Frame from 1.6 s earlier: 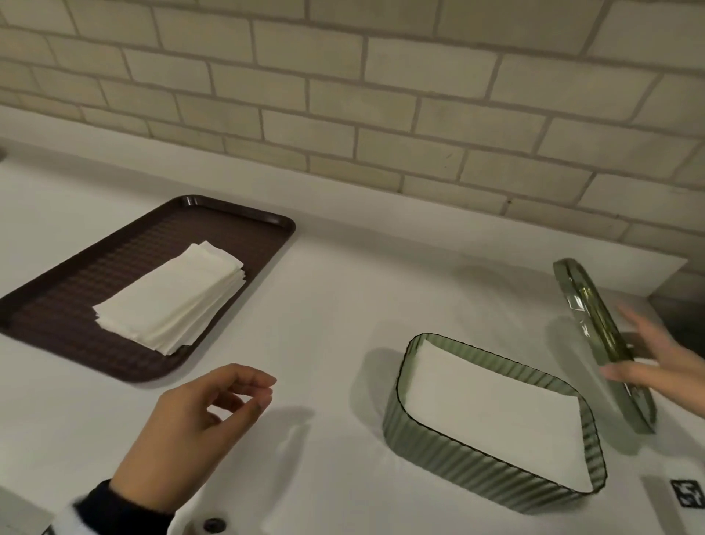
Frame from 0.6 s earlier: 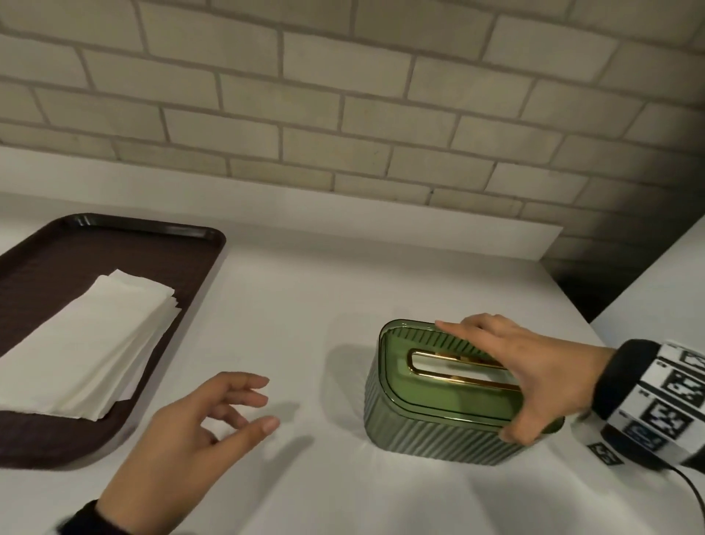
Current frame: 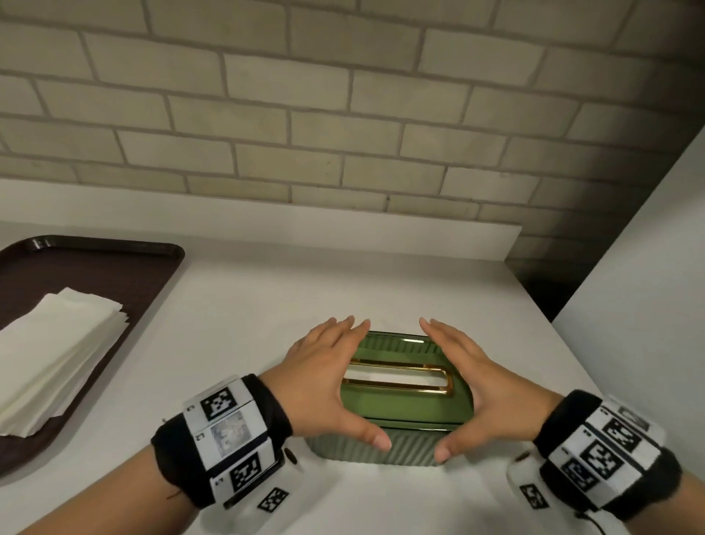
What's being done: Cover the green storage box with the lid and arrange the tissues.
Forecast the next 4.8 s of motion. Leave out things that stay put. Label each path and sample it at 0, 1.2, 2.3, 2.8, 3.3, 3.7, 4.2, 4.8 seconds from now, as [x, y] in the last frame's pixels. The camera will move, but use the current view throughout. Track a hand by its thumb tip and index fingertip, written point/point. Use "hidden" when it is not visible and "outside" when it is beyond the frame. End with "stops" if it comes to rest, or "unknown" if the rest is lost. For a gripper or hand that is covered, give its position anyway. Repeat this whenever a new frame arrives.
green lid with gold-rimmed slot: [394, 383] [320, 403] stops
green ribbed storage box: [388, 428] [326, 440] [314, 445] stops
single white tissue: [394, 377] [394, 377] [394, 377] [394, 377] [394, 377] [297, 384] [319, 385] [325, 385]
left hand: [388, 444]/[368, 312] [291, 474]/[285, 319] [296, 452]/[236, 301] [295, 453]/[244, 302] [296, 451]/[246, 301] [295, 452]/[247, 302] [294, 451]/[256, 306] [313, 373]/[312, 364]
right hand: [436, 466]/[421, 316] [349, 393]/[328, 390] [341, 391]/[322, 394] [335, 395]/[320, 388] [352, 393]/[327, 393] [324, 392]/[322, 386] [328, 374]/[326, 375] [332, 372]/[326, 374]

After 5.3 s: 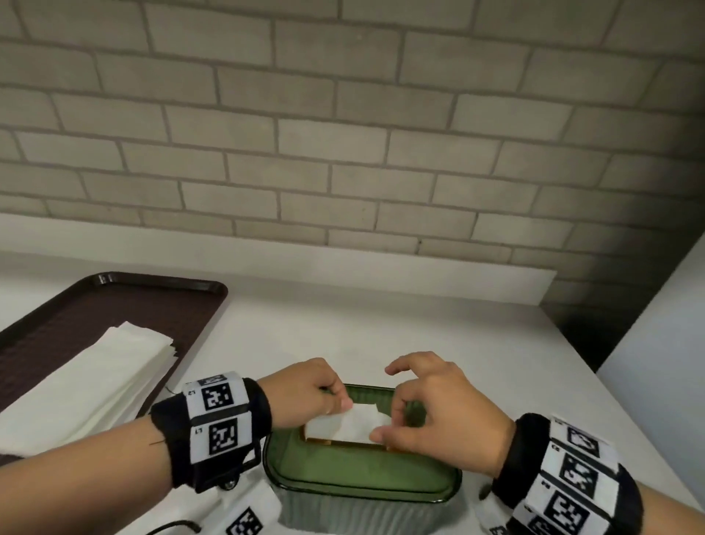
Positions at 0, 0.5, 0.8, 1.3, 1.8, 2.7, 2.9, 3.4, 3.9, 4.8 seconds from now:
single white tissue: [350, 425] [360, 428] [370, 418] [386, 420] [359, 420] [366, 416] [371, 416] [352, 409] [362, 406] [358, 413]
left hand: [354, 399]/[350, 406] [364, 413]/[359, 398] [372, 442]/[366, 401] [388, 414]/[365, 400] [368, 407]/[368, 411] [371, 402]/[364, 386] [355, 399]/[349, 392] [365, 390]/[343, 388] [349, 391]/[353, 372] [322, 401]/[347, 388]
right hand: [370, 442]/[397, 436] [359, 407]/[377, 419] [363, 390]/[376, 405] [370, 382]/[367, 394] [361, 428]/[365, 377] [371, 404]/[378, 417] [382, 385]/[385, 401] [366, 397]/[398, 413] [395, 381]/[391, 381] [405, 418]/[387, 403]

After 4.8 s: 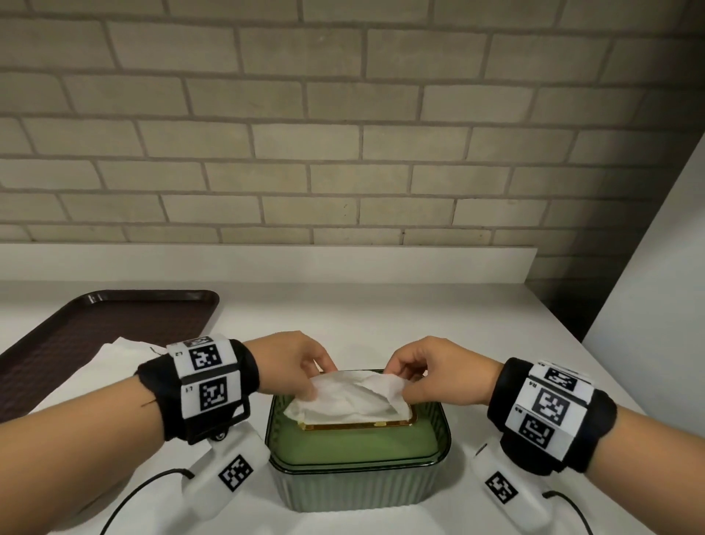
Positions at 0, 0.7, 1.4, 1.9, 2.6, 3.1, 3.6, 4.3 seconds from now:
green lid with gold-rimmed slot: [358, 435] [358, 435] [358, 435] [358, 435] [358, 435] [356, 418] [351, 327] [343, 296]
green ribbed storage box: [358, 467] [358, 467] [358, 467] [358, 467] [358, 467] [357, 446] [353, 352] [345, 320]
single white tissue: [352, 399] [352, 400] [354, 398] [354, 399] [358, 400] [359, 388] [356, 314] [349, 296]
left hand: [317, 392]/[340, 377] [307, 388]/[328, 385] [322, 399]/[320, 381] [274, 434]/[279, 371] [237, 381]/[279, 392] [284, 392]/[316, 382] [300, 313]/[324, 310] [308, 296]/[323, 298]
right hand: [398, 399]/[379, 386] [393, 403]/[404, 393] [394, 399]/[398, 392] [429, 405]/[423, 364] [453, 392]/[427, 382] [426, 381]/[394, 379] [408, 309]/[388, 305] [390, 290]/[374, 288]

